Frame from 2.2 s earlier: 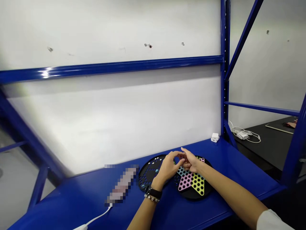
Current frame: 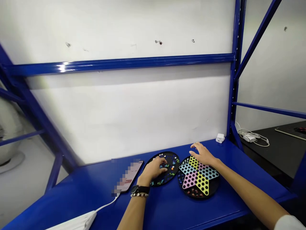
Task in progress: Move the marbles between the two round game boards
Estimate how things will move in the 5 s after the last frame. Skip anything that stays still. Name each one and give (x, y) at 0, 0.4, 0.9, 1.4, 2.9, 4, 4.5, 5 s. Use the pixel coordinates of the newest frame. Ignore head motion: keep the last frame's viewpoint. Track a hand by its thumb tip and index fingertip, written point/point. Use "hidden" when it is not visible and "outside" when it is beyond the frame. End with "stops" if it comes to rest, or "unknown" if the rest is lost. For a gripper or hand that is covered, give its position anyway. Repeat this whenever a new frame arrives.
handful of light blue marbles: hidden hidden hidden (198, 158) (191, 165) (197, 156) (203, 169) (212, 187)
left hand: (166, 169)/(167, 164) (167, 164)/(167, 163) (180, 154)/(182, 149) (153, 182)/(152, 181) (186, 157)/(188, 154) (180, 155)/(181, 155) (172, 157)/(173, 158) (159, 164)/(162, 163)
right hand: (191, 152)/(190, 149) (193, 150)/(193, 152) (189, 149)/(190, 153) (193, 147)/(194, 153) (186, 153)/(187, 161) (192, 146)/(193, 154) (201, 179)/(207, 185) (216, 199)/(208, 187)

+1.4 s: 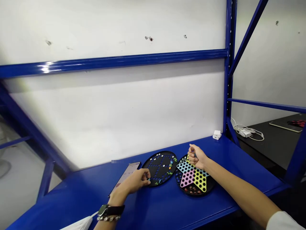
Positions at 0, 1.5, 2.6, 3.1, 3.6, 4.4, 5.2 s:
handful of light blue marbles: (195, 155) (188, 163) (193, 154) (200, 167) (209, 183) stops
left hand: (150, 182)/(149, 181) (182, 155)/(185, 152) (176, 153)/(178, 153) (168, 156)/(170, 157) (156, 164)/(159, 162) unknown
right hand: (189, 145)/(191, 151) (183, 152)/(184, 159) (188, 144)/(189, 152) (199, 176)/(204, 182) (213, 195)/(205, 184) (215, 180)/(211, 178) (215, 179)/(212, 179)

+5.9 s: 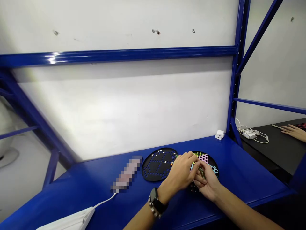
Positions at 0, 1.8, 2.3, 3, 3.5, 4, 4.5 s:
handful of green marbles: (201, 171) (199, 162) hidden hidden hidden (211, 164) (211, 164)
left hand: (198, 161)/(197, 165) (196, 163)/(197, 156) (170, 158)/(169, 154) (169, 160)/(168, 157) (170, 168)/(173, 165) (168, 166)/(170, 169) (192, 159)/(195, 159)
right hand: (195, 158)/(198, 168) (195, 150)/(197, 159) (208, 155)/(207, 157) (203, 158)/(203, 158) (205, 155)/(204, 154) (210, 155)/(207, 155) (217, 153)/(212, 153)

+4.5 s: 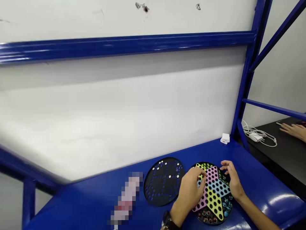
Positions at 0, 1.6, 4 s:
round black perforated game board with printed back: (164, 181) (209, 189) (208, 186)
left hand: (203, 176)/(206, 176) (179, 170)/(182, 179) (211, 187)/(208, 174)
right hand: (228, 165)/(222, 163) (226, 170)/(222, 164) (211, 186)/(210, 167)

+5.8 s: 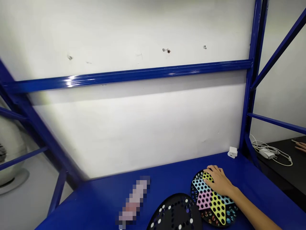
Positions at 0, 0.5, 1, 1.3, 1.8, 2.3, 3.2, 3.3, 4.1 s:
round Chinese checkers board with colorful star: (213, 195) (214, 193) (214, 194) (215, 195) (215, 196) (215, 195) (212, 190) stops
round black perforated game board with printed back: hidden (171, 206) (170, 194) stops
right hand: (205, 179)/(203, 172) (206, 175)/(205, 167) (210, 174)/(210, 169) (214, 178)/(214, 170) (214, 178)/(214, 170) (213, 177)/(214, 171) (216, 172)/(223, 174) (215, 172)/(225, 176) (214, 172)/(219, 169)

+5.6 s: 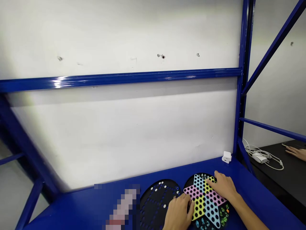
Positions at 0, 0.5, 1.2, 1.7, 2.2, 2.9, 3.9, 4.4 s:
round Chinese checkers board with colorful star: (205, 199) (205, 199) (207, 199) (208, 205) (211, 209) (212, 209) hidden (212, 209)
left hand: (192, 200)/(191, 207) (176, 187)/(177, 196) (191, 205)/(189, 201) (184, 196)/(185, 203) (189, 203)/(188, 205) (190, 208)/(193, 209) (174, 193)/(175, 201) (188, 208)/(190, 205)
right hand: (208, 178)/(214, 179) (208, 177)/(215, 180) (207, 177)/(212, 184) (204, 184)/(206, 185) (208, 179)/(217, 185) (208, 180)/(216, 188) unknown

